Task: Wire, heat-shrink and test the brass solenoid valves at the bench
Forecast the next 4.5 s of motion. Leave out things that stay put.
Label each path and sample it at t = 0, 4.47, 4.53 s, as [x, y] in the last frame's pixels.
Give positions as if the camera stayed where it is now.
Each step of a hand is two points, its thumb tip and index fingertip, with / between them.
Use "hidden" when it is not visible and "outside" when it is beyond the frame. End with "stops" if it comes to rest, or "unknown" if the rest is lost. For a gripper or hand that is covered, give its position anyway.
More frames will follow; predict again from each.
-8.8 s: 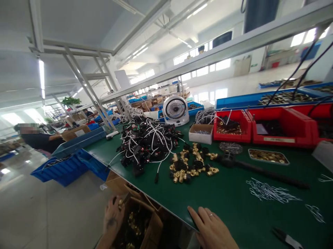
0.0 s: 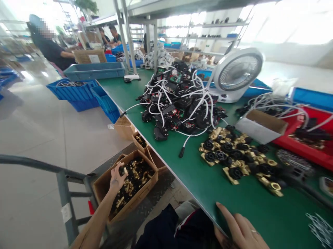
right hand: [221, 224]/[219, 204] outside/[229, 243] outside/[229, 242]

